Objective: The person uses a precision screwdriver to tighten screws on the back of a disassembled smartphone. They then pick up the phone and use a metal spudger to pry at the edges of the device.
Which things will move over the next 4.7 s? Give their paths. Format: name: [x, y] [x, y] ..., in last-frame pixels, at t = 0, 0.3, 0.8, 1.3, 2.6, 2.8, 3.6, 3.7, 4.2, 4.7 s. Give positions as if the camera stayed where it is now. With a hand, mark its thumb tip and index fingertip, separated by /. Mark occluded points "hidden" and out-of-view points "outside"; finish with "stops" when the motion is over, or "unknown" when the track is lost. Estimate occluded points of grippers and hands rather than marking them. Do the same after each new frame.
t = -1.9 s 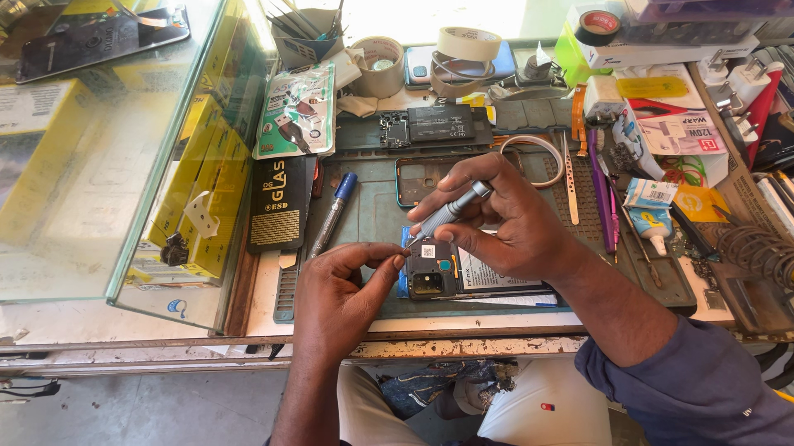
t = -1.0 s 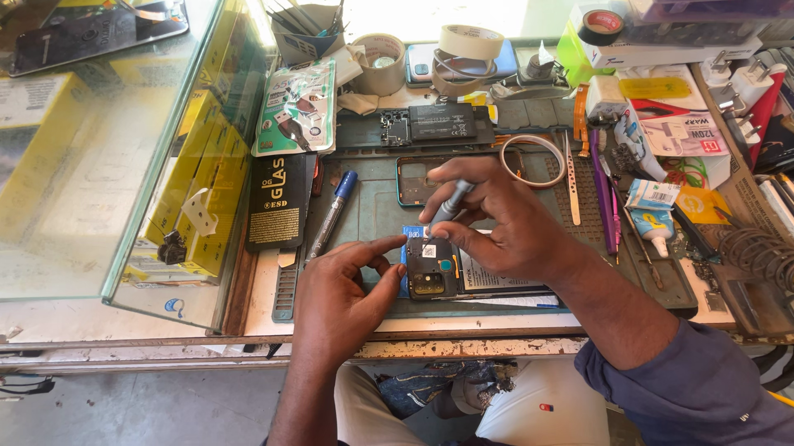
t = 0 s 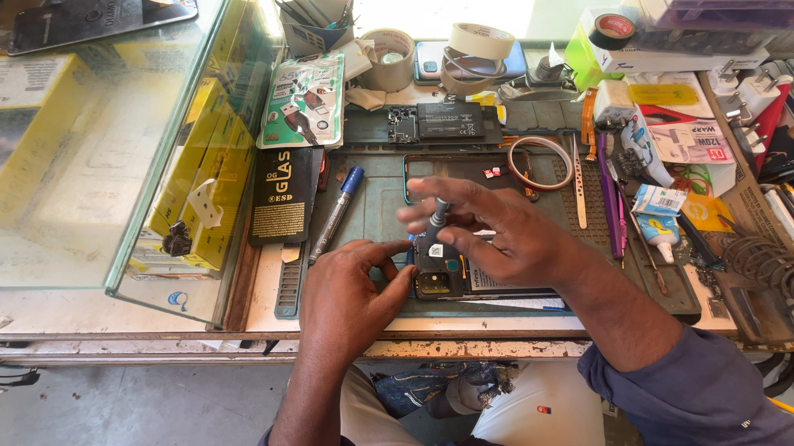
grey precision screwdriver: [437, 221] [437, 219] [441, 219] [448, 212] [474, 170] [492, 144] [506, 148] [501, 153] [454, 213] [449, 215]
left hand: [408, 273]/[406, 249] [410, 271]/[408, 246] [407, 271]/[407, 246] [407, 272]/[406, 248] [406, 272]/[406, 247] [405, 273]/[405, 246] [407, 272]/[407, 246] [408, 269]/[406, 243] [409, 256]/[405, 246] [404, 256]/[404, 247]
right hand: [440, 240]/[417, 184] [432, 242]/[417, 181] [434, 246]/[420, 188] [429, 246]/[415, 185] [457, 193]/[470, 131] [478, 157]/[495, 107] [489, 160]/[505, 108] [484, 168]/[500, 112] [443, 237]/[446, 182] [439, 237]/[439, 183]

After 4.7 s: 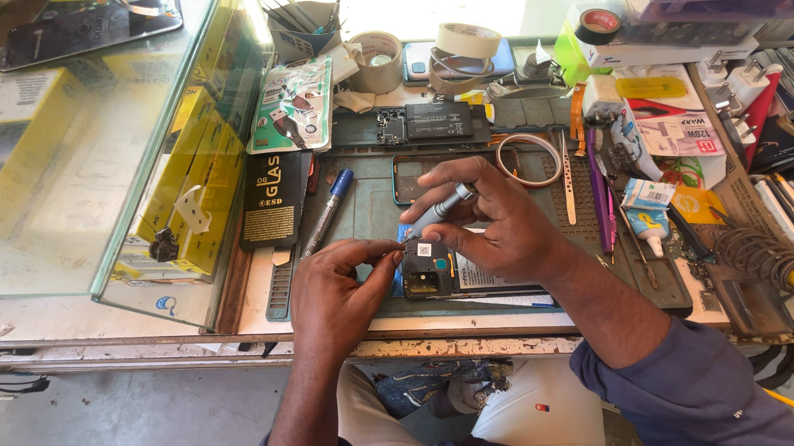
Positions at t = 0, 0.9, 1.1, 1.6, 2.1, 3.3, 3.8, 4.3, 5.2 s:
grey precision screwdriver: [438, 214] [432, 220] [430, 220] [411, 213] [410, 225] [414, 216] [437, 207] [430, 215] [506, 175]
left hand: [396, 256]/[396, 247] [401, 268]/[396, 264] [402, 269]/[398, 266] [402, 269]/[395, 266] [400, 268]/[393, 264] [399, 268]/[393, 264] [396, 262]/[394, 254] [391, 261]/[396, 254] [414, 280]/[402, 240]
right hand: [429, 236]/[426, 183] [425, 243]/[415, 190] [423, 246]/[411, 189] [408, 242]/[389, 166] [405, 242]/[388, 188] [412, 242]/[396, 182] [430, 234]/[435, 173] [424, 242]/[423, 185] [486, 202]/[505, 137]

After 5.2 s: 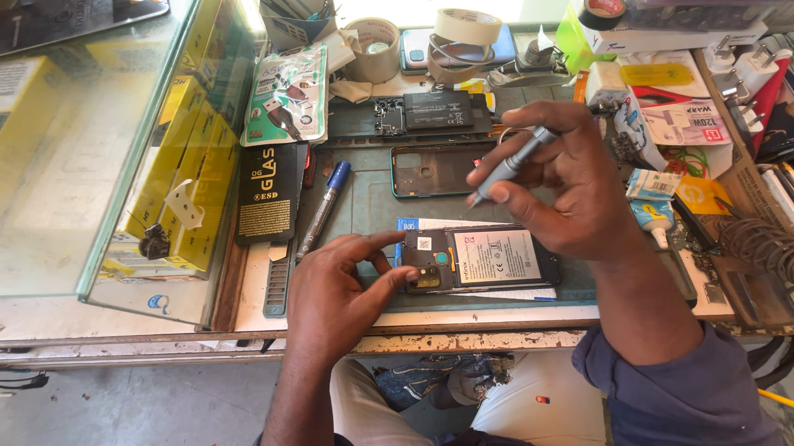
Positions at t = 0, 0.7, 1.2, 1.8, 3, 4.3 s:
grey precision screwdriver: [509, 167] [466, 219] [464, 232] [459, 235] [461, 238] hidden
right hand: [488, 194]/[507, 128] [463, 245]/[444, 196] [468, 252]/[446, 211] [462, 259]/[433, 217] [453, 271]/[427, 218] [517, 174]/[523, 161]

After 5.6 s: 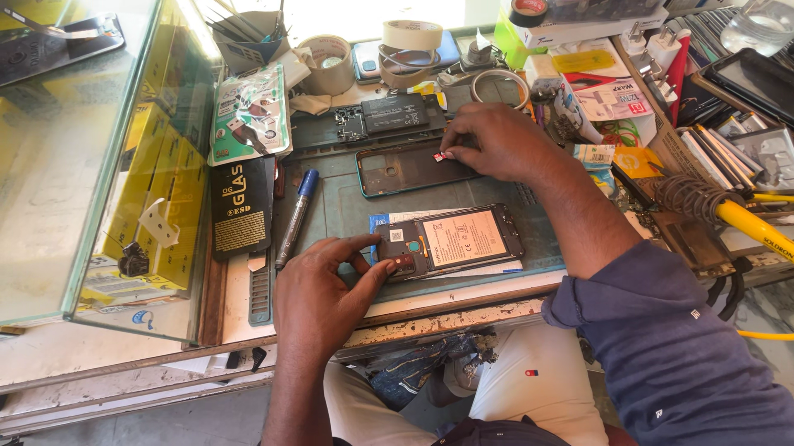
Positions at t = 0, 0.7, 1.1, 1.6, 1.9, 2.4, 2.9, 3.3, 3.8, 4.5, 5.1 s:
SIM tray with red and white cards: [442, 156] [442, 155] [441, 155] [442, 155] [441, 158] [440, 157] [437, 160] [438, 159] [437, 159] [458, 143] [483, 189]
left hand: [390, 268]/[376, 240] [391, 267]/[375, 240] [391, 268]/[375, 242] [391, 267]/[375, 240] [386, 268]/[372, 240] [385, 266]/[371, 239] [380, 257]/[370, 233] [406, 184]/[398, 174] [423, 151]/[416, 147] [455, 153]/[441, 146] [461, 181]/[455, 173]
right hand: [450, 158]/[449, 149] [447, 154]/[444, 148] [442, 159]/[440, 149] [446, 153]/[443, 145] [437, 161]/[439, 152] [436, 160]/[438, 151] [435, 163]/[435, 155] [443, 153]/[438, 144] [443, 159]/[439, 151] [463, 154]/[464, 141] [483, 192]/[487, 180]

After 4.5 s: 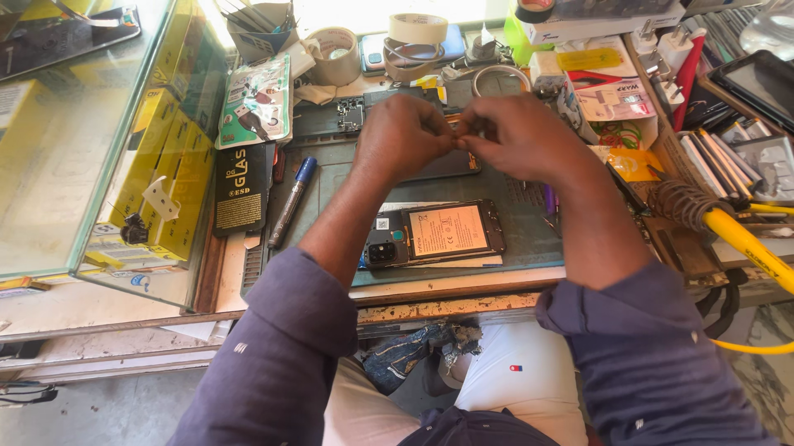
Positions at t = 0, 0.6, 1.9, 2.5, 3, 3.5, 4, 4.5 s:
smartphone with exposed battery and Nipton screen film: [434, 234] [434, 234] [439, 233] [442, 231] [437, 326] [433, 349] [405, 367] [402, 386]
SIM tray with red and white cards: [455, 138] [478, 184] hidden hidden [487, 183] stops
left hand: [455, 147]/[441, 140] [458, 175]/[454, 167] [364, 275]/[355, 223] [366, 275]/[354, 222] [403, 339]/[380, 285] [434, 429]/[399, 283] [367, 429]/[385, 280] [341, 422]/[421, 294]
right hand: [462, 149]/[465, 136] [481, 188]/[487, 176] [459, 268]/[438, 198] [449, 234]/[439, 202] [470, 349]/[458, 335] [452, 398]/[448, 370] outside/[449, 372] [455, 424]/[422, 396]

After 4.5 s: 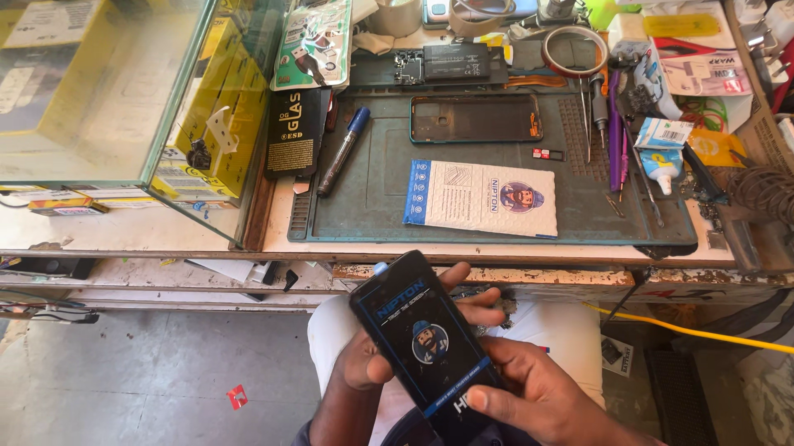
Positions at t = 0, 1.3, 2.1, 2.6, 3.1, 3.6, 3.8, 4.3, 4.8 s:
smartphone with exposed battery and Nipton screen film: [431, 348] [453, 312] [458, 318] [452, 319] [454, 321] [458, 313] [461, 313] [471, 307] [460, 291]
left hand: [375, 370]/[459, 261] [482, 353]/[426, 252] [486, 361]/[431, 259] [485, 360]/[424, 260] [487, 360]/[423, 256] [496, 352]/[427, 245] [498, 351]/[425, 244] [505, 338]/[421, 242] [456, 328]/[410, 246]
right hand: [479, 392]/[446, 361] [490, 372]/[486, 320] [492, 337]/[478, 306] [490, 339]/[477, 316] [494, 344]/[484, 327] [503, 337]/[490, 318] [506, 335]/[493, 317] [515, 319]/[498, 304] [478, 346]/[487, 266]

